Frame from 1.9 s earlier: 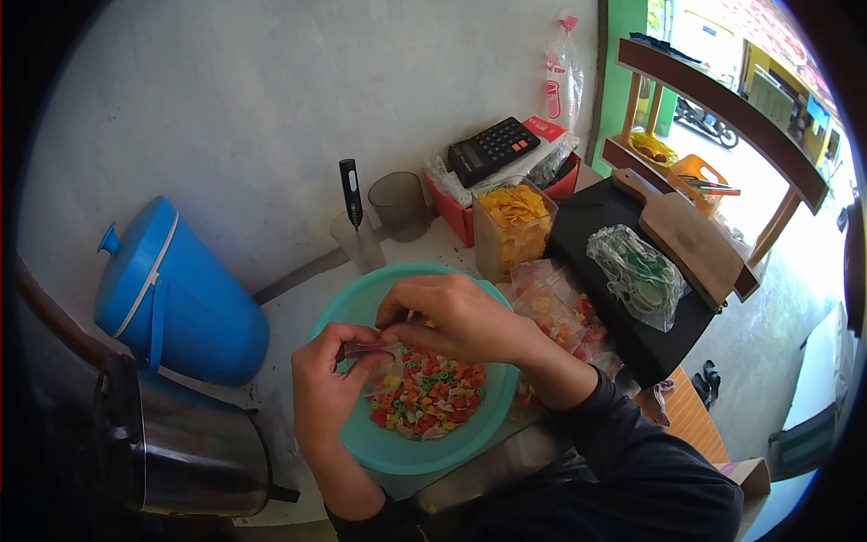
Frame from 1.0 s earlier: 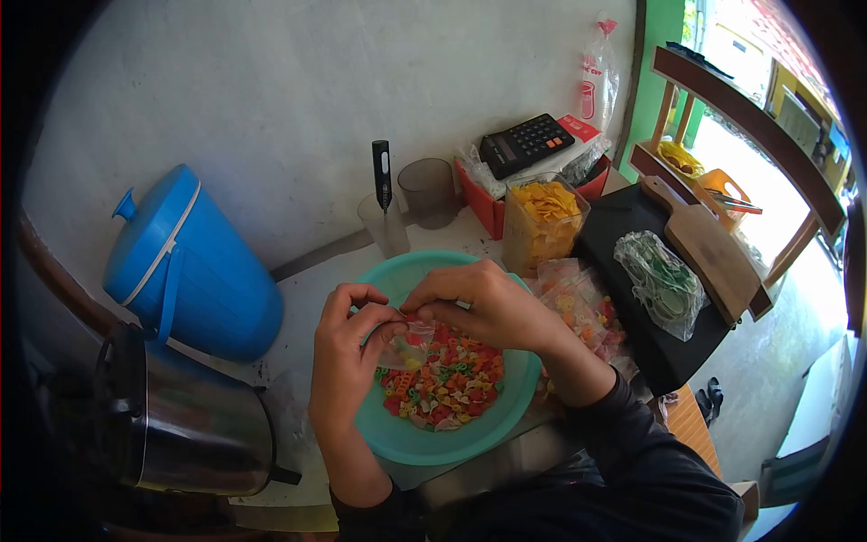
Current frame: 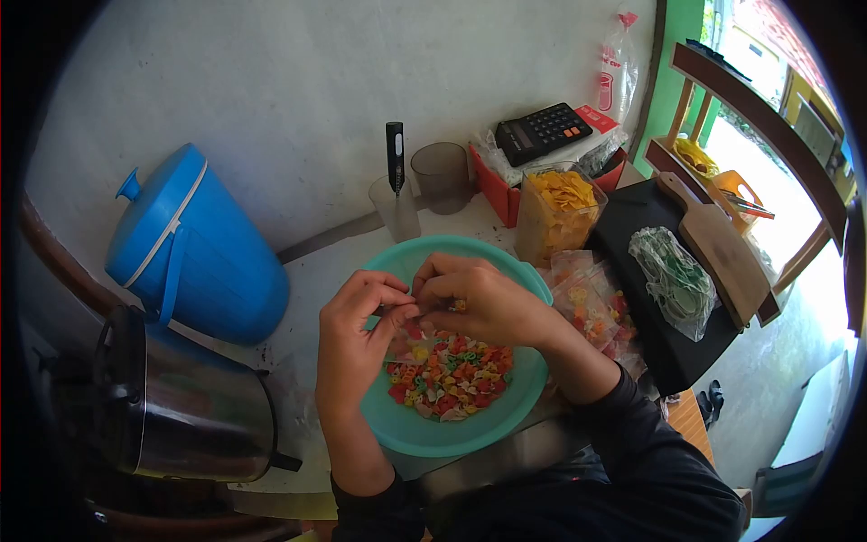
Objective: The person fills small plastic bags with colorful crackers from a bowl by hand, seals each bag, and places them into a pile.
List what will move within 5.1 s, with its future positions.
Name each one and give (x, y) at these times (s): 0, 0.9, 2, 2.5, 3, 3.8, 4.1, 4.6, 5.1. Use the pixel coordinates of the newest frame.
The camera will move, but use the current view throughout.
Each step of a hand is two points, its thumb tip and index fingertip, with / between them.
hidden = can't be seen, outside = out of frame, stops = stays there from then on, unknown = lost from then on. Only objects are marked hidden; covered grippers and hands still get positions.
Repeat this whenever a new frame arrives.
small clear zip bag of crackers: (410, 335) (406, 346) (428, 343) (427, 339) (430, 337) (432, 339) (424, 340) (405, 327) (408, 339)
left hand: (415, 307)/(402, 301) (399, 334)/(387, 330) (416, 338)/(419, 327) (414, 333)/(415, 322) (414, 330)/(415, 319) (422, 321)/(418, 310) (415, 317)/(412, 307) (388, 317)/(383, 308) (394, 324)/(391, 314)
right hand: (426, 324)/(421, 309) (469, 371)/(457, 371) (445, 323)/(438, 313) (441, 322)/(434, 312) (460, 317)/(451, 307) (436, 317)/(438, 299) (434, 318)/(435, 311) (467, 337)/(470, 328) (481, 363)/(480, 349)

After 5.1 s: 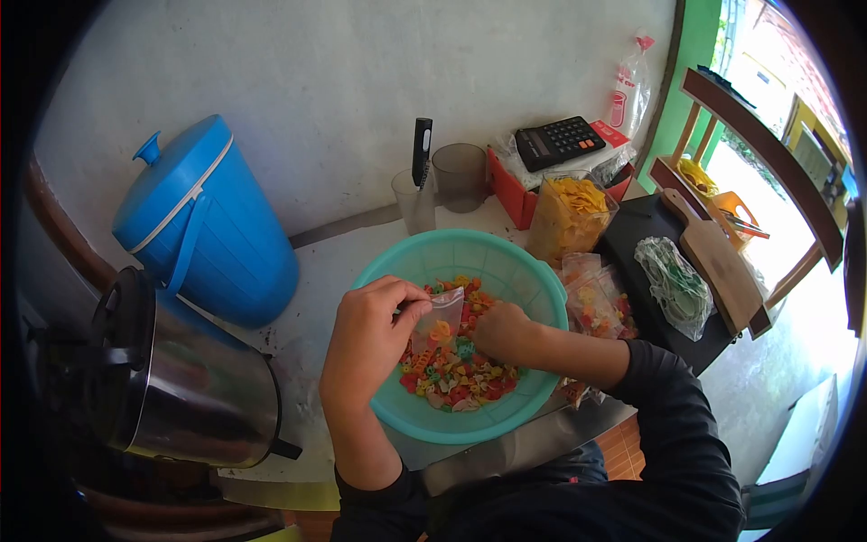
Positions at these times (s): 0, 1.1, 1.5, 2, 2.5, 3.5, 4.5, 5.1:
small clear zip bag of crackers: (438, 320) (436, 327) (433, 329) (426, 335) (443, 345) (455, 328) (452, 317) (487, 346)
left hand: (425, 304)/(422, 295) (426, 312)/(420, 305) (424, 315)/(418, 304) (415, 318)/(416, 306) (437, 330)/(441, 316) (448, 316)/(451, 306) (441, 296)/(441, 285) (463, 305)/(450, 249)
right hand: (491, 356)/(491, 342) (478, 355)/(471, 349) (476, 354)/(471, 348) (473, 311)/(464, 303) (478, 322)/(471, 312) (475, 307)/(467, 301) (467, 296)/(461, 278) (469, 275)/(467, 257)

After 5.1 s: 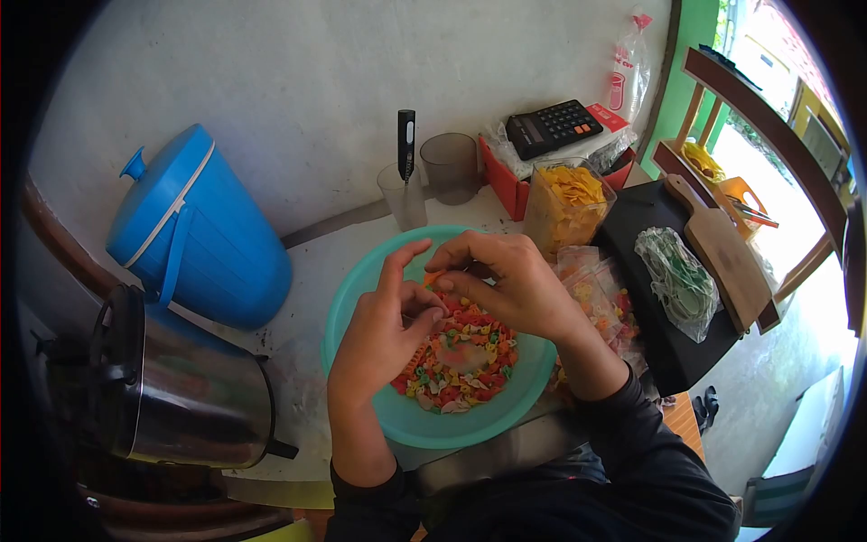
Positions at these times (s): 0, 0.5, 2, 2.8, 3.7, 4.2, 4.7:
small clear zip bag of crackers: (462, 356) (485, 375) (441, 328) (449, 326) (447, 324) stops
left hand: (441, 310)/(426, 251) (473, 360)/(475, 342) (421, 320)/(414, 314) (430, 317)/(419, 309) stops
right hand: (442, 281)/(439, 261) (453, 280)/(446, 266) (453, 320)/(452, 309) (468, 316)/(472, 306) (459, 312)/(465, 297) (459, 306)/(459, 291) (453, 316)/(457, 295)

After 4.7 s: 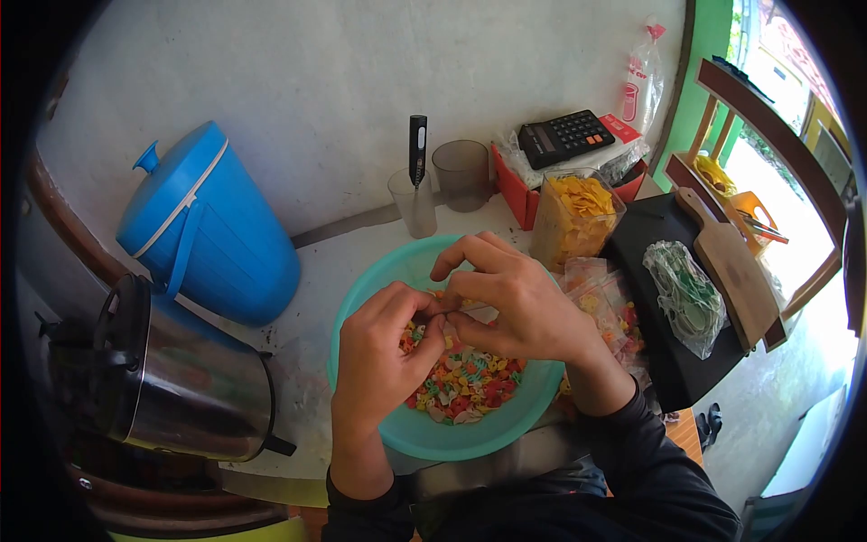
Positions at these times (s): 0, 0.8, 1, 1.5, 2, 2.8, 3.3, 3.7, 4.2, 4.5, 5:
small clear zip bag of crackers: (452, 325) (445, 330) (444, 327) (598, 308) (639, 321) hidden hidden hidden hidden hidden hidden
left hand: (433, 319)/(427, 314) (425, 326)/(416, 322) (432, 325)/(420, 315) outside outside (700, 521)/(734, 467) (661, 527)/(693, 483) outside/(629, 521) outside (344, 446)/(329, 429) (349, 449)/(343, 441)
right hand: (455, 323)/(459, 302) (450, 319)/(451, 298) (460, 324)/(455, 304) (606, 311)/(612, 297) (650, 334)/(660, 298) (615, 358)/(628, 321) (618, 369)/(632, 337) (623, 372)/(629, 349) (545, 460)/(534, 470) (415, 495)/(384, 483) (363, 440)/(344, 428)

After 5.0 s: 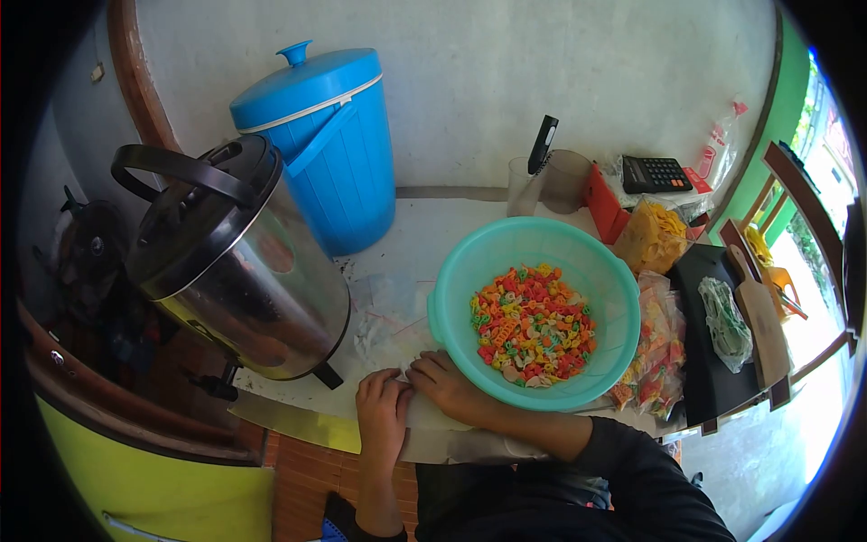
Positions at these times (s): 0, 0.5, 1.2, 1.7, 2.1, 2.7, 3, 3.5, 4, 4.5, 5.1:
small clear zip bag: (401, 373) (412, 391) (436, 363) (588, 278) (558, 295) (577, 261) (576, 259) (579, 258) (579, 254) (576, 253) (580, 235)
left hand: (407, 394)/(404, 384) (417, 399)/(411, 383) (406, 350)/(403, 339) (565, 280)/(562, 273) (546, 288)/(536, 276) (568, 273)/(555, 264) (560, 270)/(554, 261) (560, 272)/(555, 270) (560, 261)/(555, 257) stops
right hand: (425, 389)/(411, 371) (427, 393)/(423, 384) (506, 391)/(493, 378) (577, 295)/(584, 281) (572, 287)/(575, 281) (559, 284)/(574, 267) (562, 282)/(574, 263) (563, 282)/(578, 267) (565, 270)/(574, 261) (570, 270)/(577, 257) (566, 264)/(574, 253)

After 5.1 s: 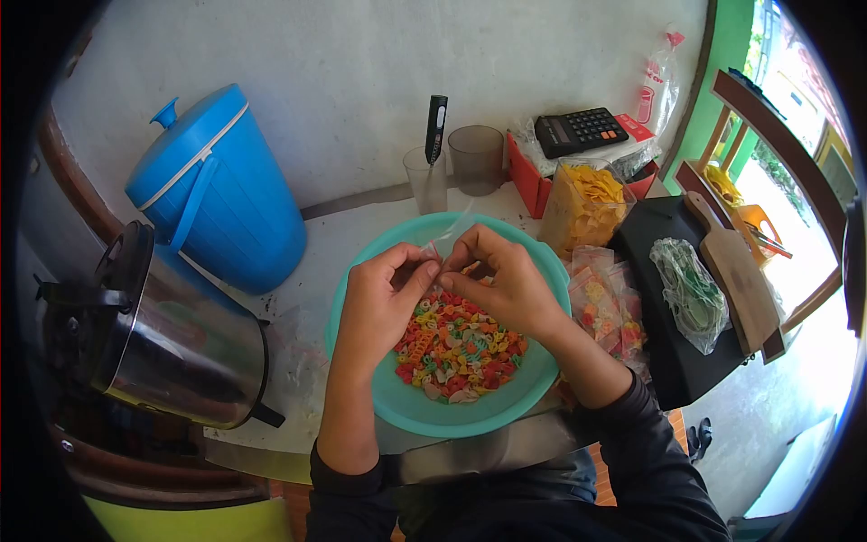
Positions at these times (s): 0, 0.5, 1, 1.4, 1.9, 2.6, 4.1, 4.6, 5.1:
small clear zip bag: (448, 244) (439, 270) (441, 282) (455, 281) (430, 283) (423, 301) hidden hidden hidden
left hand: (437, 268)/(433, 262) (450, 290)/(435, 275) (433, 288)/(433, 262) (465, 316)/(471, 254) (443, 305)/(430, 264) (436, 319)/(425, 282) (445, 335)/(436, 295) (451, 336)/(439, 299) (444, 334)/(430, 302)
right hand: (446, 277)/(457, 261) (443, 278)/(451, 266) (457, 279)/(459, 258) (464, 275)/(468, 249) (454, 285)/(457, 265) (468, 372)/(450, 358) (451, 374)/(449, 354) (441, 356)/(430, 344) (451, 371)/(432, 359)

